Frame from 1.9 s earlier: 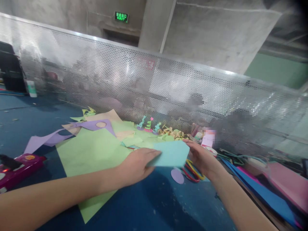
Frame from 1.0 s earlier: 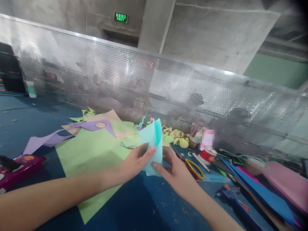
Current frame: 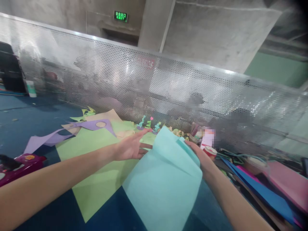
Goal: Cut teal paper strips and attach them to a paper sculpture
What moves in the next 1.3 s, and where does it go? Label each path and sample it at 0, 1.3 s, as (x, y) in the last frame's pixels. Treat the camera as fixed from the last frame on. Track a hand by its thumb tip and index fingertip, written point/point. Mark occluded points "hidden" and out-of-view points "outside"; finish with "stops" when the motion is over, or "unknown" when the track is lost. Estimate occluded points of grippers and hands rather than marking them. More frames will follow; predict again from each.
teal paper sheet: (164, 180) (150, 175)
left hand: (146, 131)/(152, 131) (143, 154)/(152, 136)
right hand: (183, 143)/(180, 145) (185, 160)/(190, 162)

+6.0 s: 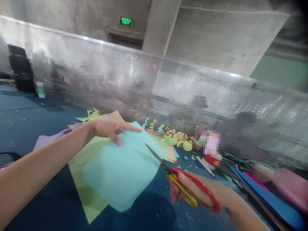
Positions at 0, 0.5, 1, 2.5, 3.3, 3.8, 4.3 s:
teal paper sheet: (125, 167) (125, 167) (125, 168) (126, 177) (126, 175) (126, 185) (126, 184)
red and yellow scissors: (177, 177) (176, 178) (175, 179) (173, 186) (172, 181) (169, 184) (168, 181)
left hand: (121, 146)/(142, 131) (122, 147)/(142, 131) (122, 149)/(144, 133) (119, 158)/(148, 139) (124, 153)/(147, 136) (129, 163)/(155, 145) (129, 162)/(156, 141)
right hand: (176, 173)/(175, 196) (175, 169)/(180, 195) (173, 175)/(181, 197) (169, 183)/(173, 207) (168, 181)/(171, 200) (165, 184)/(165, 196) (165, 181)/(159, 190)

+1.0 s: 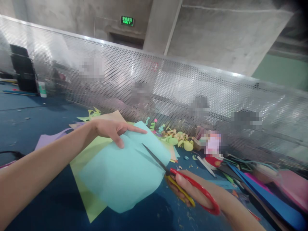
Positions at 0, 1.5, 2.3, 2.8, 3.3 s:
teal paper sheet: (126, 168) (128, 176) (128, 174) (127, 185) (128, 184)
red and yellow scissors: (177, 179) (174, 186) (173, 181) (171, 184) (170, 181)
left hand: (123, 149)/(145, 133) (121, 158)/(149, 139) (126, 152)/(148, 135) (131, 163)/(156, 145) (131, 162)/(158, 140)
right hand: (175, 175)/(183, 198) (171, 183)/(175, 208) (170, 182)/(172, 200) (167, 184)/(167, 196) (167, 181)/(160, 190)

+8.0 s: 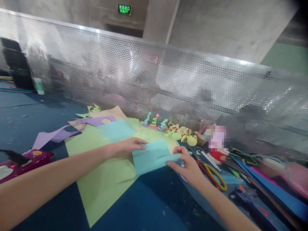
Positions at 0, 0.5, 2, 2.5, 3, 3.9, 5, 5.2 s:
teal paper sheet: (153, 157) (162, 162) (165, 160) (167, 157) (167, 157) (169, 159) stops
left hand: (148, 149)/(153, 147) (158, 153)/(163, 153) (157, 155)/(159, 152) (155, 152)/(156, 157) (156, 150)/(157, 156) (169, 173)/(171, 161) (170, 171)/(170, 166) (170, 172)/(169, 166)
right hand: (168, 163)/(167, 162) (172, 156)/(175, 154) (180, 149)/(178, 153) (183, 148)/(182, 151) (183, 148)/(181, 151) (188, 147)/(188, 149) stops

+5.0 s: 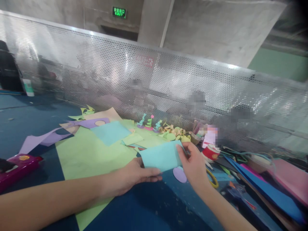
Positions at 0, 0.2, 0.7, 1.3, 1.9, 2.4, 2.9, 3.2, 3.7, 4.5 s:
teal paper sheet: (161, 157) (161, 157) (161, 157) (160, 149) (158, 147) (157, 146) (157, 151) (157, 151) (157, 151) (155, 146)
left hand: (160, 171)/(161, 166) (160, 171)/(160, 166) (160, 170)/(161, 167) (157, 163)/(159, 157) (156, 161)/(158, 156) (155, 159)/(156, 151) (155, 163)/(156, 157) (155, 163)/(156, 159) (157, 165)/(156, 160) (155, 160)/(155, 157)
right hand: (179, 146)/(180, 149) (179, 147)/(179, 149) (179, 146)/(179, 149) (184, 141)/(172, 142) (159, 158)/(159, 167) (175, 145)/(174, 148) (175, 146)/(172, 146) (174, 147)/(173, 147) (174, 146)/(173, 147) (164, 154)/(168, 161)

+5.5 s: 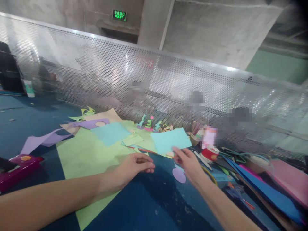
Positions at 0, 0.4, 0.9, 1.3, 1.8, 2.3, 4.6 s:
teal paper sheet: (171, 141) (164, 144) (164, 144) (159, 158) (149, 163) (161, 158) (135, 134)
red and yellow scissors: (206, 173) (206, 173) (206, 173) (206, 173) (206, 173) (206, 173) (182, 163)
left hand: (154, 164)/(153, 163) (156, 164)/(155, 169) (154, 162)/(152, 170) (145, 150)/(153, 159) (154, 163)/(155, 160) unknown
right hand: (173, 148)/(176, 156) (167, 153)/(170, 160) (167, 151)/(172, 160) (168, 158)/(172, 166) (160, 156)/(156, 162) (172, 153)/(168, 146) (177, 157)/(183, 176)

